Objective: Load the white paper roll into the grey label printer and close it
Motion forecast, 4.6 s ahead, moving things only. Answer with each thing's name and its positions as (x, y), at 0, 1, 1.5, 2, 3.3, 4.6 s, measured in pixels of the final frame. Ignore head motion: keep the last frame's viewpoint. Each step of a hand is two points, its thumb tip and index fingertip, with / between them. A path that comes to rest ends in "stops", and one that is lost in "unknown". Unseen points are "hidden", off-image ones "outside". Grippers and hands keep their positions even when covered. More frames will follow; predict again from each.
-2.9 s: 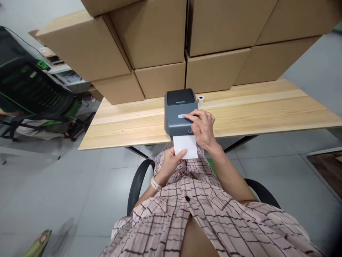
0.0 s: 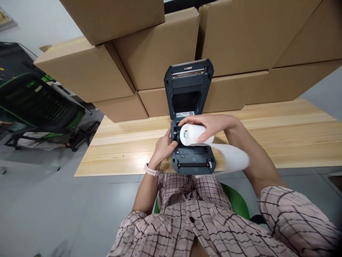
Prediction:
grey label printer with hinged lid: (189, 125) (189, 122) (188, 122) (189, 122) (189, 122) (192, 144)
large white label roll: (193, 135) (231, 134) stops
small white paper roll: hidden (209, 124) (208, 147) (189, 144) (190, 144) hidden
left hand: (175, 143)/(174, 128) (174, 143)/(173, 128) (174, 144)/(174, 127) (175, 142)/(172, 128) (182, 139)/(175, 127) (159, 150)/(158, 134)
right hand: (197, 145)/(180, 127) (211, 128)/(204, 124) (216, 149)/(198, 152) (185, 148)/(180, 142) (184, 184)/(179, 162) (213, 148)/(194, 137)

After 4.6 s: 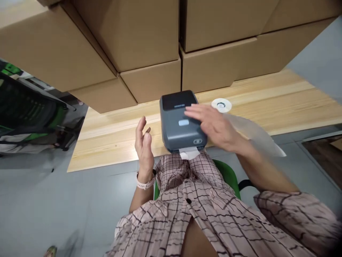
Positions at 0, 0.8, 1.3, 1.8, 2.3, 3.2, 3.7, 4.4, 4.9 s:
grey label printer with hinged lid: (182, 121) (181, 123) (181, 123) (181, 123) (183, 117) (177, 101) stops
small white paper roll: hidden hidden hidden hidden hidden (179, 121) (203, 110) (199, 99) (199, 100)
left hand: (149, 132)/(146, 116) (167, 154)/(167, 141) (196, 150)/(203, 161) (165, 154)/(171, 167) (157, 140)/(156, 121) (173, 119)/(162, 103) (167, 123)/(165, 103) (165, 123)/(167, 107) (165, 122)/(167, 107)
right hand: (201, 120)/(183, 114) (199, 135)/(185, 126) (196, 135)/(184, 127) (181, 140)/(180, 132) unknown

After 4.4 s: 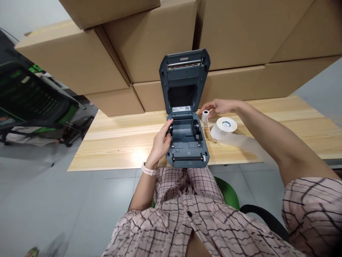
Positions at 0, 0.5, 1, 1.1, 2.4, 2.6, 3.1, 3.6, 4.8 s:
grey label printer with hinged lid: (184, 115) (185, 115) (184, 116) (184, 116) (183, 115) (184, 115) (184, 115) (188, 127) (186, 137)
large white label roll: (226, 128) (225, 130) (202, 130) (194, 130) (184, 130) (184, 130) (184, 130) (184, 130) hidden
left hand: (169, 134)/(173, 119) (169, 134)/(173, 119) (168, 134)/(171, 119) (169, 134)/(170, 118) (170, 133)/(172, 121) (171, 132)/(171, 120) (181, 157)/(164, 137) (182, 165)/(159, 141) (189, 182)/(188, 191)
right hand: (204, 119)/(200, 115) (232, 132)/(220, 122) unknown

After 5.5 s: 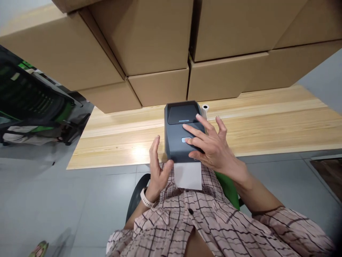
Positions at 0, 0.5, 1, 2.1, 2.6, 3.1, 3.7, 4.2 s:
grey label printer with hinged lid: (184, 131) (186, 132) (188, 128) (183, 109) stops
large white label roll: hidden hidden hidden (182, 126) (223, 125) (226, 120) stops
small white paper roll: (205, 110) (205, 110) (205, 110) (205, 110) (205, 110) (205, 110) (210, 102) (185, 132)
left hand: (170, 160)/(157, 140) (175, 159)/(162, 141) (155, 148)/(162, 130) (173, 131)/(166, 109) (172, 132)/(166, 109) (171, 133)/(169, 111) (171, 134)/(171, 113) (171, 133)/(172, 113)
right hand: (186, 156)/(184, 144) (210, 155)/(207, 132) (217, 149)/(209, 116) (176, 133)/(176, 121) (225, 139)/(202, 114) (231, 112)/(225, 103) (215, 101)/(210, 99) (181, 136)/(175, 129)

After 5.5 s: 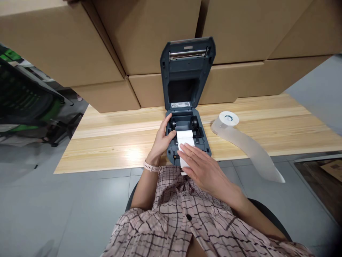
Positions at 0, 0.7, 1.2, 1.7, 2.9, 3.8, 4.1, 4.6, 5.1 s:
grey label printer with hinged lid: (184, 111) (185, 110) (185, 111) (184, 112) (188, 133) (188, 133) (192, 131) (186, 113) (184, 111)
left hand: (176, 130)/(173, 113) (178, 129)/(171, 111) (186, 148)/(170, 126) (187, 160)/(159, 137) (183, 172)/(186, 185) (165, 159)/(165, 143) (158, 140)/(159, 121) (178, 134)/(168, 116) (173, 134)/(169, 112)
right hand: (183, 167)/(175, 150) (184, 167)/(175, 152) (199, 165)/(186, 151) (244, 21)/(200, 40) (210, 152)/(191, 143) (205, 153)/(193, 142) (228, 144)/(212, 112) (215, 68)/(211, 56) (182, 135)/(173, 133)

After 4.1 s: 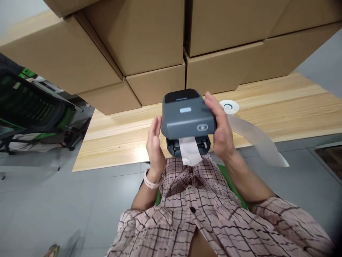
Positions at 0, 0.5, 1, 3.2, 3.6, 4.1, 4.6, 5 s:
grey label printer with hinged lid: (187, 122) (182, 106) (182, 104) stops
large white label roll: (229, 110) (229, 110) (229, 110) hidden hidden (181, 121) stops
small white paper roll: (184, 128) (184, 128) (184, 128) (200, 105) stops
left hand: (155, 134)/(156, 117) (177, 127)/(167, 111) (173, 128)/(167, 108) (171, 127)/(169, 112) (171, 127)/(166, 109) (170, 127)/(168, 111) (170, 126)/(169, 113) (177, 133)/(168, 119)
right hand: (218, 130)/(202, 101) (199, 58)/(196, 46) (180, 128)/(173, 127) unknown

